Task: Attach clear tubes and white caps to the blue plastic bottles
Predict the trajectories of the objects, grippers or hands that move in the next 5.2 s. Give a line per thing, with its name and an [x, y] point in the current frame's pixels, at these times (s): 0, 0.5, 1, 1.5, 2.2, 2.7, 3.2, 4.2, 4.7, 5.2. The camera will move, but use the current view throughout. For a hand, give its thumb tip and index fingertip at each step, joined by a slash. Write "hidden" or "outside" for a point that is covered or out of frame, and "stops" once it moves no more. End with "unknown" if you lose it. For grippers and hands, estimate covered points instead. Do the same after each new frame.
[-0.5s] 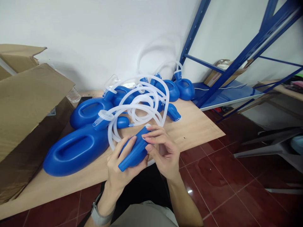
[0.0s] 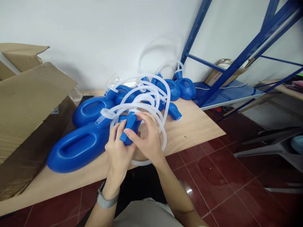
blue handled plastic cup with white cap: [130, 129] [133, 129] [136, 127] [136, 128] [138, 129] [138, 129] [139, 129] [142, 139] [139, 136] [133, 140]
left hand: [133, 130]/[126, 120] [136, 132]/[132, 122] [137, 137]/[143, 120] [137, 137]/[142, 125] [138, 140]/[149, 126] [141, 139]/[147, 126] [142, 141]/[146, 134] [151, 152]/[130, 116] [150, 144]/[128, 119] [147, 145]/[120, 124]
right hand: [125, 129]/[132, 115] [138, 131]/[142, 119] [141, 129]/[144, 120] [138, 135]/[151, 117] [143, 139]/[146, 127] [145, 139]/[148, 130] [146, 140]/[149, 133] [159, 142]/[160, 137] [154, 137]/[160, 132] [152, 133]/[151, 130]

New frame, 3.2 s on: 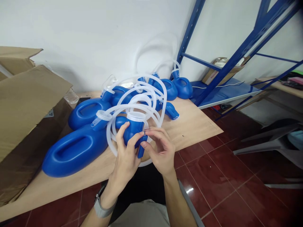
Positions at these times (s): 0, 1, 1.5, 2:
blue handled plastic cup with white cap: [134, 131] [137, 140] [135, 137] [128, 141]
left hand: [138, 142]/[142, 135] [147, 154]/[124, 118] [146, 145]/[122, 120] [143, 146]/[114, 126]
right hand: [142, 141]/[144, 134] [155, 143]/[155, 138] [150, 138]/[155, 133] [147, 134]/[146, 131]

